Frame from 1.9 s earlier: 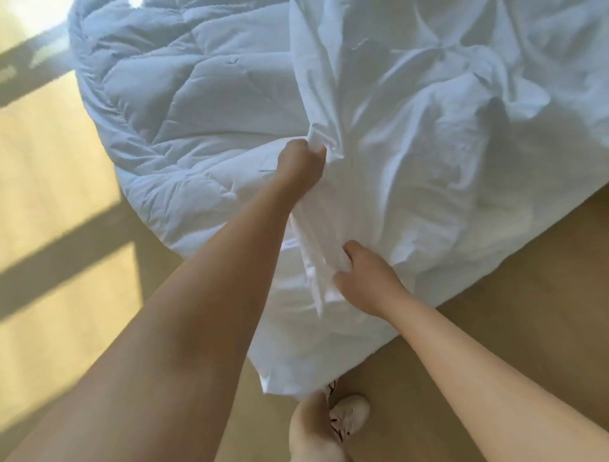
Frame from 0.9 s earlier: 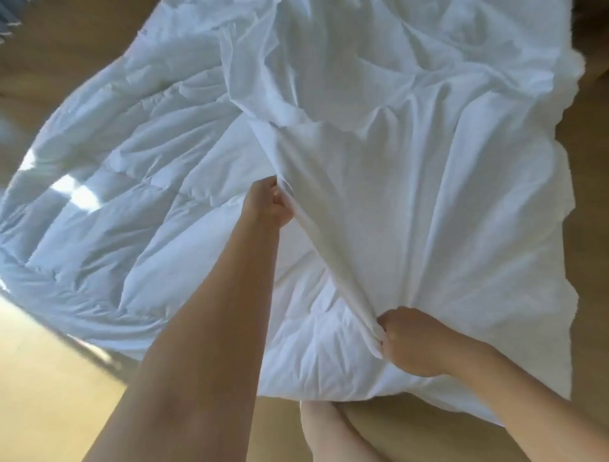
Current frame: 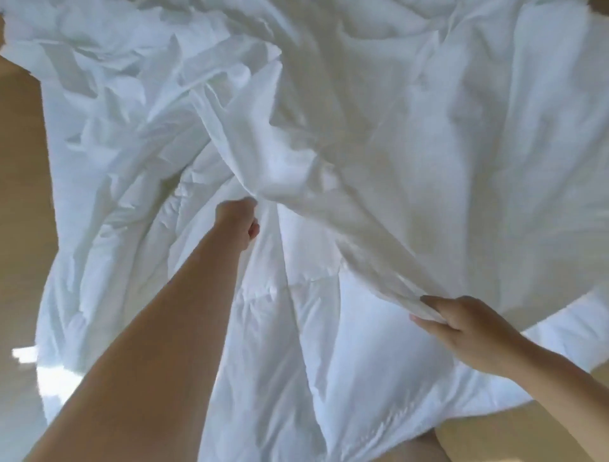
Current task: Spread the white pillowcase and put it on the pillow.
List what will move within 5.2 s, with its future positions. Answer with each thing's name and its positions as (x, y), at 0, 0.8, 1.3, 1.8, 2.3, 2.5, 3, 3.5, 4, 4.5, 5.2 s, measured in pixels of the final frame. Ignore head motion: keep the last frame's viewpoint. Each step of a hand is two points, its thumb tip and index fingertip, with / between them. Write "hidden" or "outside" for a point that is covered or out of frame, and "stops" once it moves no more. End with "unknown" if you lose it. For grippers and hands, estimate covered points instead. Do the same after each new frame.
white fabric duvet cover: (381, 124) (347, 125) (271, 9) (271, 9) (271, 9) (271, 9) outside (264, 17) outside outside outside
white quilted duvet: (276, 305) (276, 305) (213, 284) (257, 297) (283, 297) stops
left hand: (257, 204)/(253, 207) (223, 175)/(222, 157) (111, 247)/(101, 203) (109, 220)/(123, 178) (142, 149)/(161, 134) (196, 78)/(213, 27) (260, 16)/(264, 31) (228, 23)/(228, 46) (228, 27)/(218, 30) (203, 39)/(231, 32) outside
right hand: (406, 313)/(414, 320) (279, 281)/(300, 256) (144, 290)/(185, 284) (153, 283)/(188, 277) (143, 149)/(165, 157) (175, 101)/(182, 107) (250, 12)/(271, 50) (247, 64)/(250, 71) (194, 17)/(191, 41) (192, 33)/(198, 32) (106, 47)/(144, 70)

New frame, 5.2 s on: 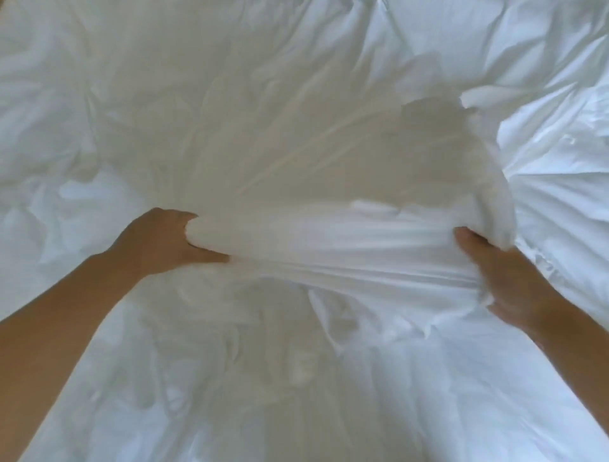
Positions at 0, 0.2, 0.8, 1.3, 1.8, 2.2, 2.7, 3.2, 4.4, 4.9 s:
white fabric duvet cover: (295, 162) (353, 224) (461, 224) (570, 246) outside outside outside outside outside outside
white quilted duvet: (552, 210) (552, 210) (552, 210) (552, 210) (552, 210) (552, 210) (552, 210) (552, 210) outside outside
left hand: (235, 261)/(215, 241) (258, 326)/(228, 296) (468, 274)/(481, 273) (399, 405)/(379, 360) outside outside outside unknown
right hand: (456, 232)/(442, 219) (600, 363)/(570, 328) (571, 354)/(528, 313) outside outside outside outside outside outside outside

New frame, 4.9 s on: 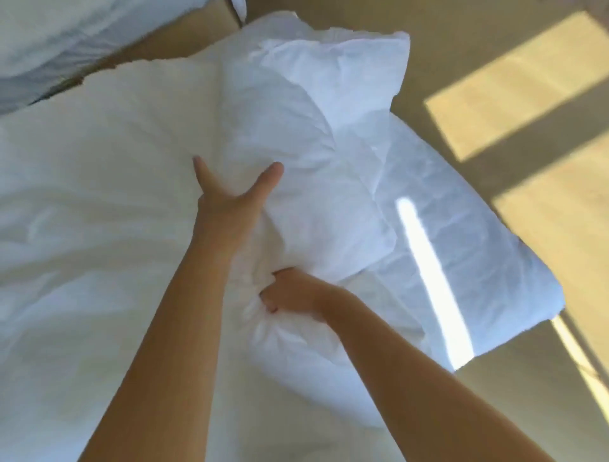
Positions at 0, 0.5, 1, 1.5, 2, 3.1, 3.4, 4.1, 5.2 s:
white fabric duvet cover: (124, 219) (176, 206) (212, 137) (212, 137) outside (212, 194) (279, 213) (361, 190) (228, 12)
white quilted duvet: (314, 181) (341, 186) (347, 154) (277, 204) (80, 432) (274, 167) stops
left hand: (279, 168)/(202, 159) (324, 271)/(326, 258) (351, 88)/(315, 99) (199, 212)/(193, 200) outside (317, 261)/(313, 263) (338, 283)/(324, 291) (430, 201)/(453, 209) (357, 8)/(369, 24)
right hand: (269, 301)/(265, 310) (361, 143)/(390, 157) (347, 144)/(338, 143) (303, 92)/(332, 117) outside (274, 241)/(274, 230) (333, 185)/(330, 190) (366, 163)/(336, 162) (286, 94)/(288, 90)

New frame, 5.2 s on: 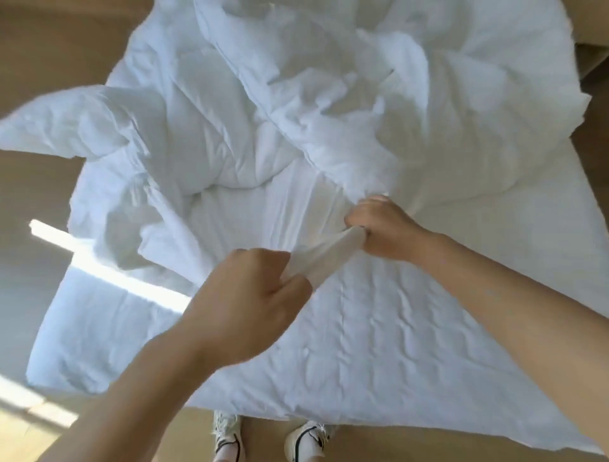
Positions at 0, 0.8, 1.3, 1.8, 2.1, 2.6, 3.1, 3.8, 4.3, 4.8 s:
white fabric duvet cover: (409, 124) (476, 183) (521, 209) (526, 168) (538, 215) (568, 251) (559, 266) (530, 195) (565, 183) outside
white quilted duvet: (247, 114) (247, 114) (247, 114) (247, 114) (247, 114) (247, 114) (247, 114) (247, 114) (429, 234) (431, 240)
left hand: (299, 286)/(275, 298) (387, 335)/(361, 335) outside (407, 436)/(401, 431) outside outside outside (515, 314)/(514, 266) (437, 300)/(452, 289) outside
right hand: (361, 233)/(365, 239) (478, 354)/(489, 350) (569, 434)/(602, 416) outside outside outside (551, 400)/(555, 384) (532, 300)/(555, 286) outside outside

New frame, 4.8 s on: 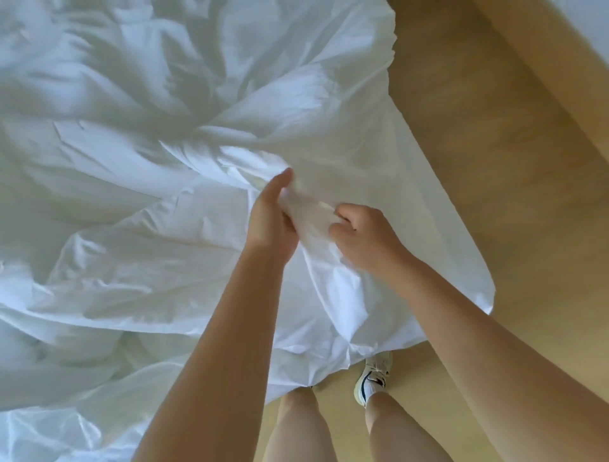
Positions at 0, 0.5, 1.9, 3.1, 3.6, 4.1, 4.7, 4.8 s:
white fabric duvet cover: (266, 133) (195, 83) (225, 48) (242, 28) (241, 24) (237, 44) (222, 93) (220, 105)
left hand: (296, 176)/(315, 178) (250, 141)/(262, 143) (269, 66)/(291, 72) (315, 118)/(326, 110) (304, 103)/(310, 98) (317, 125)/(321, 116) (336, 198)/(321, 175) (324, 219)/(310, 197)
right hand: (336, 225)/(347, 234) (307, 112)/(324, 138) (263, 73)/(279, 86) (257, 85)/(280, 116) (264, 58)/(283, 89) (280, 92)/(286, 82) (296, 181)/(300, 183) (295, 192)/(295, 192)

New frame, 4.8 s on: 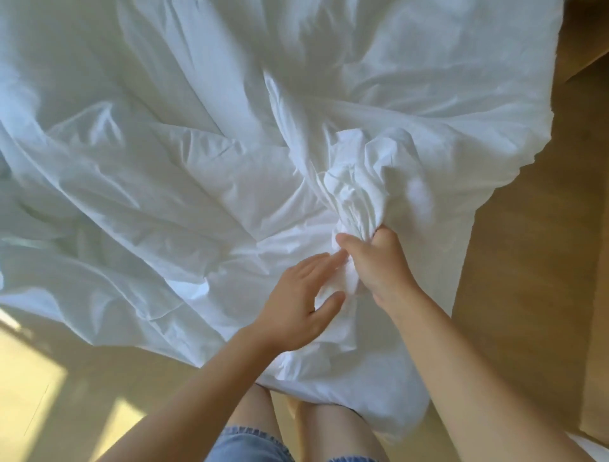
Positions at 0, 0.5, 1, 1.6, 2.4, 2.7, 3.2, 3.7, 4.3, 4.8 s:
white fabric duvet cover: (343, 105) (346, 180) (351, 132) (365, 47) (358, 88) (360, 92) (373, 91) (373, 96) (361, 105) (349, 110)
white quilted duvet: (152, 210) (171, 203) (114, 187) (47, 212) (105, 199) (110, 200) (110, 201) (112, 201) (98, 197) (93, 196)
left hand: (343, 290)/(347, 255) (240, 293)/(251, 292) (349, 224)/(333, 213) (362, 237)/(345, 241) (354, 237)/(375, 237) (363, 231)/(380, 233) (354, 252)/(365, 243) (377, 276)/(383, 250) (316, 270)/(329, 262) (323, 265)/(334, 259)
right hand: (338, 237)/(338, 237) (326, 294)/(320, 286) (374, 256)/(373, 241) (406, 234)/(413, 233) (403, 271)/(393, 257) (395, 238)/(387, 262) (386, 261)/(394, 276) (392, 258)/(397, 257) (334, 263)/(330, 276) (334, 263)/(326, 273)

